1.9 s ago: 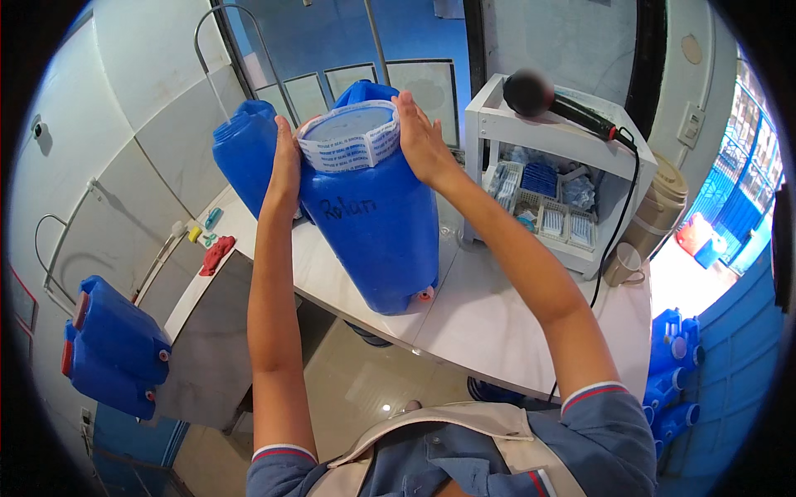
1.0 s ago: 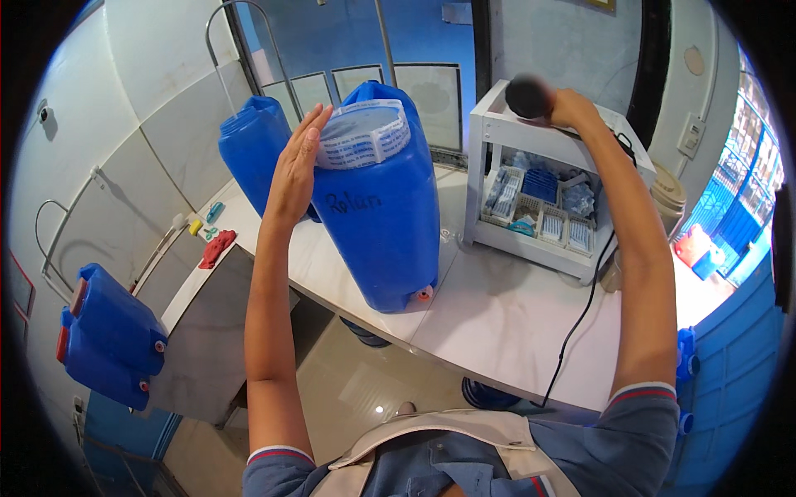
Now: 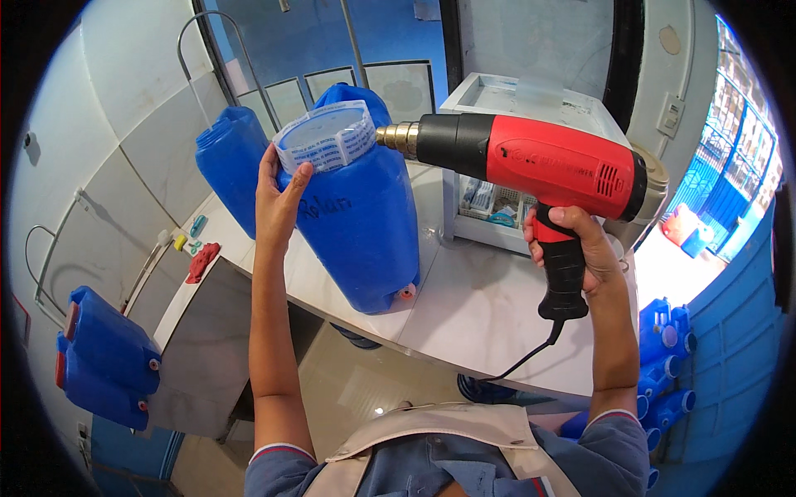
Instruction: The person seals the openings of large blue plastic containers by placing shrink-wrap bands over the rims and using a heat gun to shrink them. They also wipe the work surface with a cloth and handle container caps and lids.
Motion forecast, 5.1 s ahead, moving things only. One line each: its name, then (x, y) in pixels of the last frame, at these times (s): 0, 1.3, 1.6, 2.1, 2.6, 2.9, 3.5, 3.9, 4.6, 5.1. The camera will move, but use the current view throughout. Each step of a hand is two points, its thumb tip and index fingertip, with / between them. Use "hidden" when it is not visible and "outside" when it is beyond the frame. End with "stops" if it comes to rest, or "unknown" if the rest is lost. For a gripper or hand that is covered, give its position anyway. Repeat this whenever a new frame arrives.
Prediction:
red and black heat gun: (547, 168) (306, 43) (355, 44) (537, 126) (536, 194) (542, 145) (496, 301) (368, 326) (364, 256) (282, 5)
left hand: (309, 162)/(278, 145) (331, 169)/(297, 146) (335, 169)/(294, 145) (329, 170)/(290, 147) (319, 171)/(277, 139) (341, 124)/(354, 95) (290, 72)/(331, 58) (204, 111)/(253, 87) (236, 141)/(285, 126) (254, 135)/(294, 129)
right hand: (552, 210)/(533, 211) (376, 65)/(418, 80) (418, 93)/(460, 110) (572, 196)/(555, 203) (545, 246)/(529, 238) (547, 198)/(532, 201) (462, 361)/(473, 330) (354, 370)/(372, 339) (348, 344)/(362, 311) (357, 19)/(393, 25)

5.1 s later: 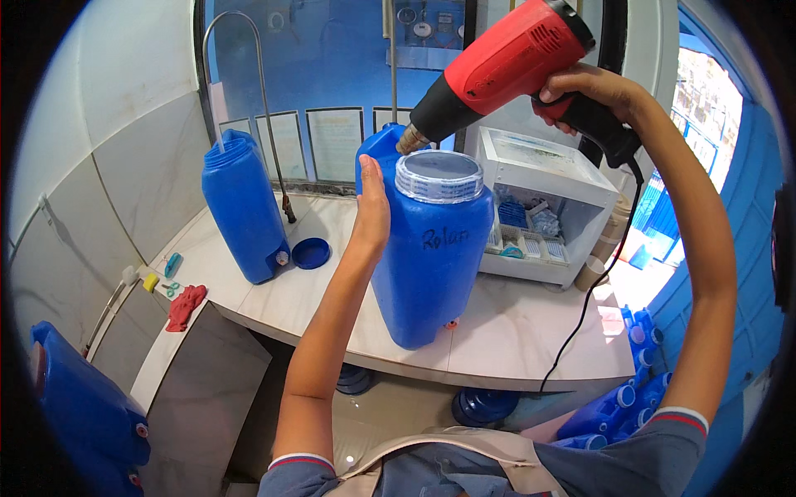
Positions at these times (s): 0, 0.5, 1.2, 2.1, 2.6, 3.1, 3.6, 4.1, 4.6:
blue plastic container marked Rolan: (428, 255) (428, 255) (428, 255) (427, 241) (390, 238) (378, 220) (375, 226) (394, 236) (394, 236)
red and black heat gun: (516, 62) (565, 78) (589, 130) (552, 153) stops
left hand: (357, 158)/(362, 161) (387, 158)/(383, 157) (477, 178)/(431, 151) (455, 288)/(418, 261) (378, 293)/(339, 259) (297, 262)/(298, 250) (306, 206)/(320, 206) (316, 167)/(320, 167) (393, 202)/(392, 170)
right hand: (541, 96)/(540, 103) (581, 101)/(577, 111) (594, 149)/(589, 150) (417, 123)/(405, 134) (436, 140)/(429, 145) (473, 143)/(453, 153) (412, 223)/(442, 192) (532, 235)/(531, 233) (544, 232)/(546, 231)

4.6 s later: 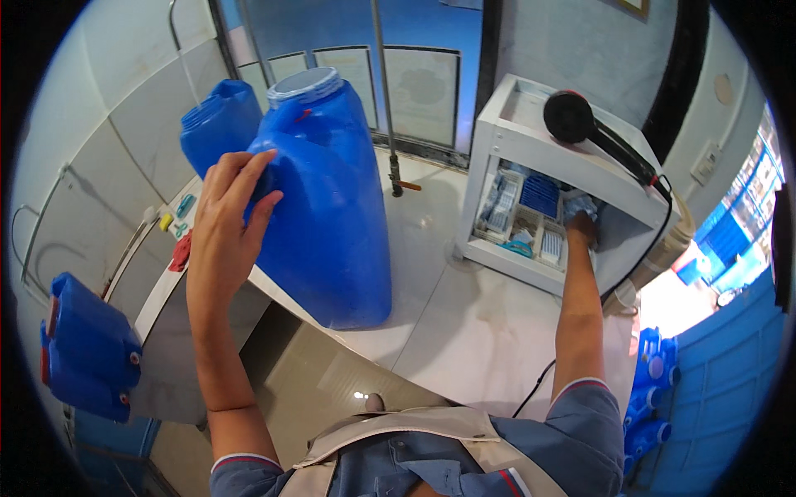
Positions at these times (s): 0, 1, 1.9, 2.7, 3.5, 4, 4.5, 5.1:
red and black heat gun: (582, 124) (582, 124) (582, 124) (582, 124) (567, 114) (651, 132) (520, 225) (514, 230)
small printed shrink-wrap band: hidden (371, 231) (257, 190) (253, 181) (253, 185) (251, 182) (254, 181) (258, 183)
left hand: (272, 193)/(269, 151) (370, 245)/(350, 239) (240, 180)/(251, 177) (242, 186)/(235, 170) (280, 188)/(209, 157) (281, 191)/(203, 169) (287, 189)/(202, 174) (288, 195)/(202, 186)
right hand: (575, 219)/(578, 218) (389, 229)/(383, 231) (289, 187)/(294, 187) (265, 169)/(271, 153) (578, 139)/(589, 129) (628, 199)/(615, 173) (512, 322)/(491, 277) (504, 342)/(489, 274)

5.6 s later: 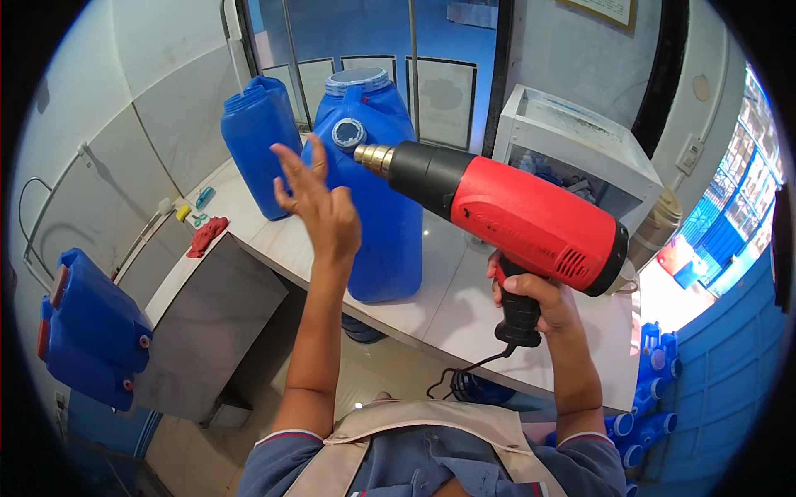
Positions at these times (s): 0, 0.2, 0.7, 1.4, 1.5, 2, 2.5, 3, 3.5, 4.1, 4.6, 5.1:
blue plastic container marked Rolan: (377, 199) (377, 199) (377, 199) (377, 199) (377, 199) (370, 191) (390, 256) (359, 405) (309, 481) outside outside outside
red and black heat gun: (522, 224) (539, 204) (598, 93) (566, 116) stops
left hand: (340, 188)/(275, 144) (314, 183)/(263, 136) (370, 145)/(356, 105) (304, 180)/(314, 174) (316, 190)/(324, 187) (340, 275)/(358, 310) (341, 280)/(369, 296) (323, 342)/(331, 363) (338, 440)/(328, 446) (394, 431)/(398, 429) (364, 379)/(361, 377) (361, 392)/(361, 391)
right hand: (513, 281)/(496, 246) (529, 260)/(512, 223) (603, 124)/(607, 119) (467, 67)/(475, 70) (377, 84)/(404, 100) (354, 117)/(360, 121) (275, 211)/(290, 218) (227, 434)/(233, 447) (250, 488)/(248, 490) outside outside outside

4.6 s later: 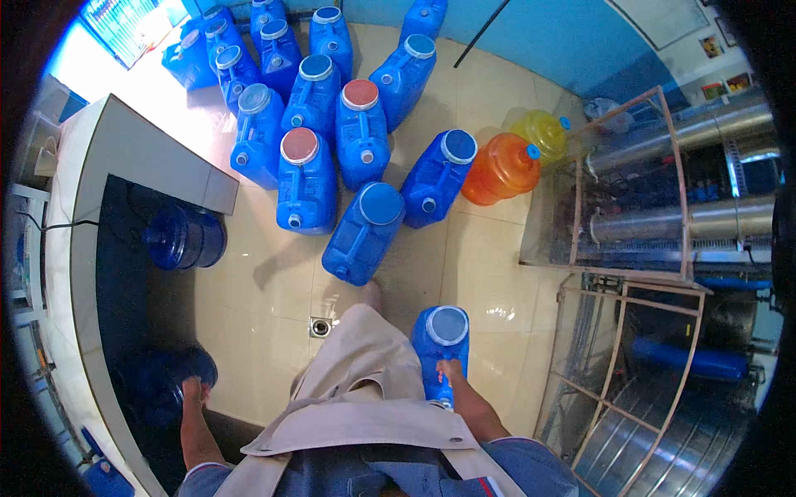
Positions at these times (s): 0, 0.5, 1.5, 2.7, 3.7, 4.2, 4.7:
blue plastic container marked Rolan: (439, 354) (421, 280) hidden hidden hidden hidden hidden
right hand: (435, 366)/(437, 370) (420, 294)/(421, 293) (262, 405)/(270, 400) unknown

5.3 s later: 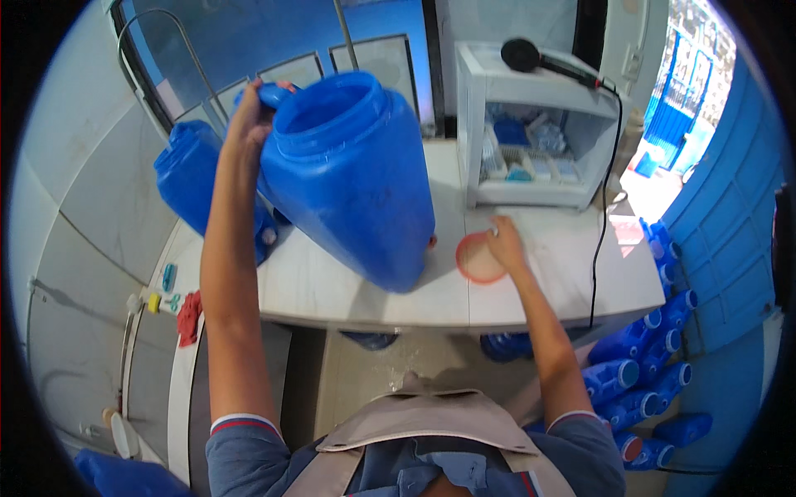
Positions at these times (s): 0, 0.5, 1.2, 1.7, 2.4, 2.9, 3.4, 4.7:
blue plastic container with spigot: (348, 180) (361, 164) (363, 166) (358, 154) stops
round dark blue lid: (294, 205) (294, 205) (294, 205) (294, 205) (294, 205) (288, 211) (295, 207) (333, 274)
red cloth: (189, 318) (189, 318) (189, 318) (189, 318) (189, 318) (189, 318) (192, 311) (302, 208)
left hand: (263, 79)/(285, 85) (317, 58)/(327, 67) (305, 61)/(327, 70) (272, 77)/(293, 87) (279, 287)/(289, 289) (191, 329)/(199, 329) (198, 319)/(188, 311) (322, 213)/(317, 203)
right hand: (490, 228)/(492, 216) (412, 160)/(400, 161) (406, 146)/(398, 152) (405, 139)/(398, 146) (397, 285)/(402, 294) (284, 198)/(285, 198) (265, 176)/(263, 178) (348, 283)/(351, 281)

